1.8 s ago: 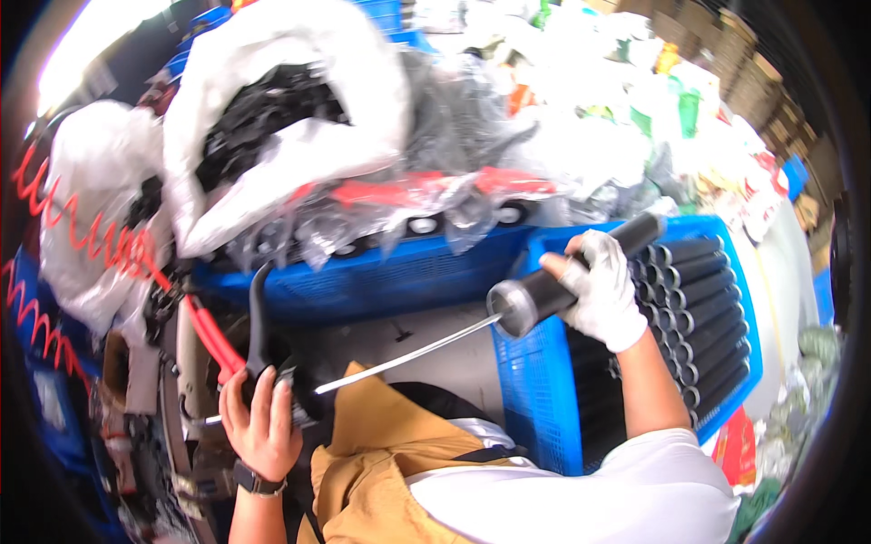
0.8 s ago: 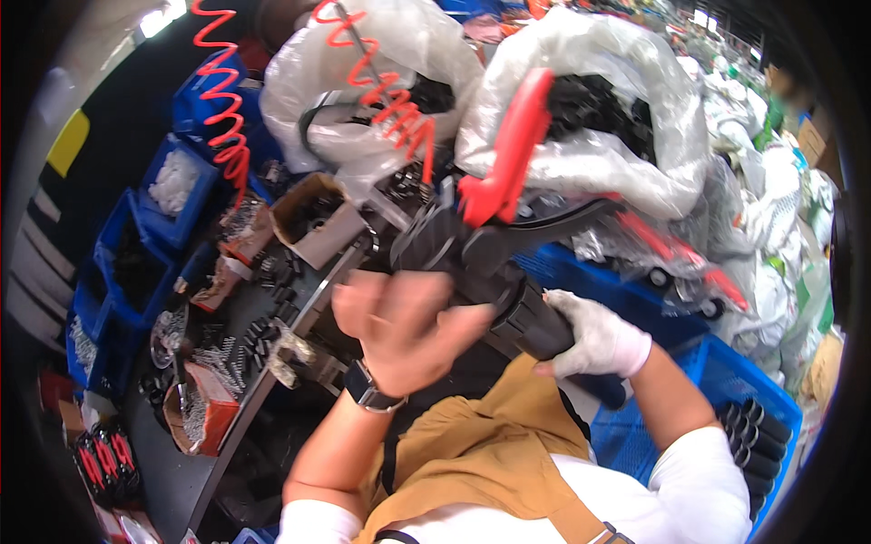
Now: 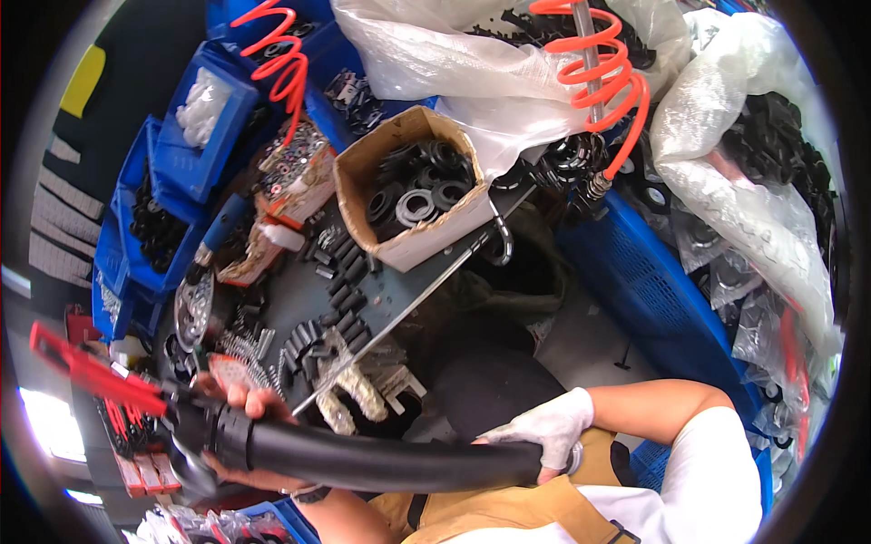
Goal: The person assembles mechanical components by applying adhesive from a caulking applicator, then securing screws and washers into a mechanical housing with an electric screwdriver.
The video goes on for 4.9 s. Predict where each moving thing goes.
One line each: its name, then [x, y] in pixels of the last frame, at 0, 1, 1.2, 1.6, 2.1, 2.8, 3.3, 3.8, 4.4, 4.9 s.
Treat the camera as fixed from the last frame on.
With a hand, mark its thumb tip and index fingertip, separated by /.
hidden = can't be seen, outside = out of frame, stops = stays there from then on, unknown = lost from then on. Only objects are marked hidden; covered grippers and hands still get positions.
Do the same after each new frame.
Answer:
caulking gun handle with red trigger and rod: [184, 419] [158, 399] [172, 410] [166, 425] [80, 430] [400, 435] [416, 404] hidden hidden [662, 112]
black barrel tube: [395, 462] [377, 393] [385, 428] [357, 403] [270, 466] [421, 497] [413, 484] [662, 214] [737, 352] [714, 391]
clear plastic sleeve bag: [510, 129] [510, 129] [510, 129] [510, 129] [510, 129] [510, 129] [510, 129] [513, 115] [504, 84] [470, 80]
left hand: [209, 455]/[202, 377] [177, 418]/[192, 383] [181, 424]/[195, 391] [174, 434]/[186, 409] [105, 478]/[86, 360] [383, 501]/[349, 411] [407, 458]/[368, 364] [483, 131]/[463, 116] [452, 44]/[420, 23] [392, 87]/outside
right hand: [542, 485]/[468, 446] [537, 394]/[528, 310] [547, 435]/[554, 385] [527, 454]/[546, 375] [435, 428]/[431, 418] [462, 481]/[448, 464] [478, 331]/[454, 278] [585, 330]/[641, 230] [678, 439]/[705, 340] [692, 496]/[688, 397]

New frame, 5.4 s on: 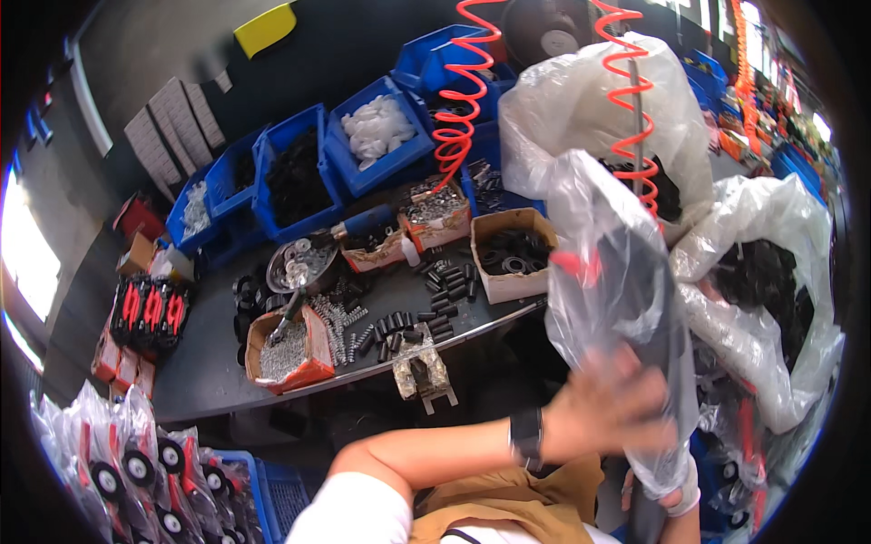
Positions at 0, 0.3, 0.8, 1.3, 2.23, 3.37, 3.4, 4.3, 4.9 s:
caulking gun handle with red trigger and rod: [629, 265] [669, 148] [512, 156] [375, 140] [270, 224] [348, 265] [358, 259] [440, 218] [545, 146]
black barrel tube: [653, 422] [677, 378] [565, 356] [460, 369] [393, 410] [383, 415] [388, 411] [400, 404] [527, 373]
clear plastic sleeve bag: [619, 306] [649, 227] [550, 272] [457, 291] [378, 347] [398, 372] [405, 368] [443, 354] [549, 274]
white plastic sack of black parts: [759, 288] [759, 288] [759, 288] [787, 253] hidden [625, 467] [627, 465] [591, 476] [607, 441]
left hand: [640, 424]/[668, 409] [566, 332]/[574, 314] [571, 354]/[527, 281] [411, 352]/[408, 301] [325, 363]/[354, 340] [330, 367]/[358, 356] [331, 363]/[359, 354] [360, 353]/[380, 339] [503, 351]/[505, 307]
right hand: [648, 475]/[640, 424] [701, 418]/[649, 381] [548, 422]/[561, 370] [803, 265]/[804, 262] unknown

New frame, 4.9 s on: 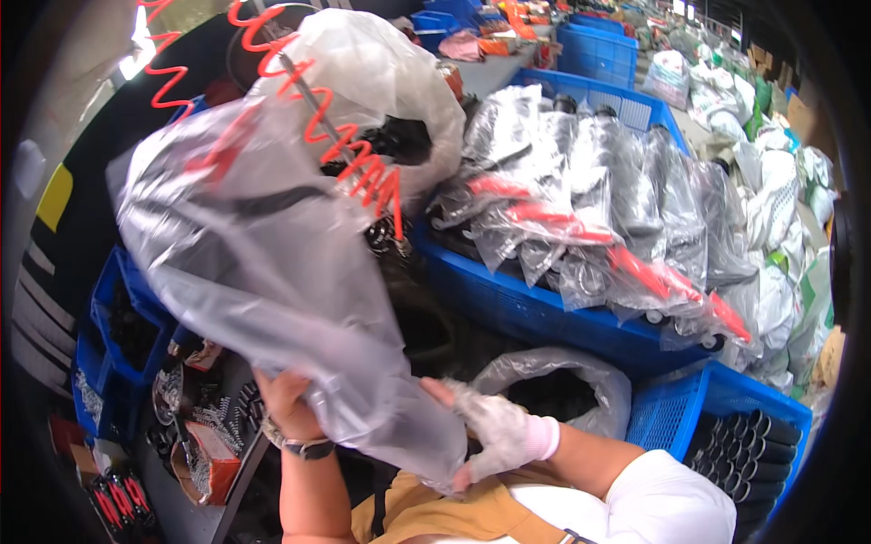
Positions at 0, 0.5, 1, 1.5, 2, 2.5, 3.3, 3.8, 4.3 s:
caulking gun handle with red trigger and rod: [184, 204] [468, 43] [492, 94] [479, 88] [479, 88] [479, 88] [479, 88] hidden hidden
black barrel tube: [333, 374] [473, 204] [465, 160] [445, 169] [445, 169] [445, 169] [445, 169] hidden hidden
clear plastic sleeve bag: [279, 286] [496, 133] [492, 121] [486, 115] [486, 115] [486, 115] [486, 115] [486, 115] hidden
white plastic sack of black parts: [367, 109] [367, 109] [367, 109] [367, 109] [290, 121] [314, 131] [310, 123] [328, 139] [328, 139]
left hand: [293, 370]/[279, 330] [468, 345]/[446, 291] [416, 418]/[421, 405] [431, 425]/[437, 412] [420, 429]/[426, 416] [426, 431]/[431, 418] [425, 430]/[428, 419] [441, 426]/[446, 414] [140, 462]/[135, 456]
right hand: [451, 477]/[428, 383] [475, 290]/[482, 245] [451, 161]/[457, 160] [436, 134]/[454, 104] [383, 55]/[382, 54] [428, 133]/[424, 108] [384, 69]/[377, 69] [433, 145]/[441, 140] [453, 229]/[457, 211]

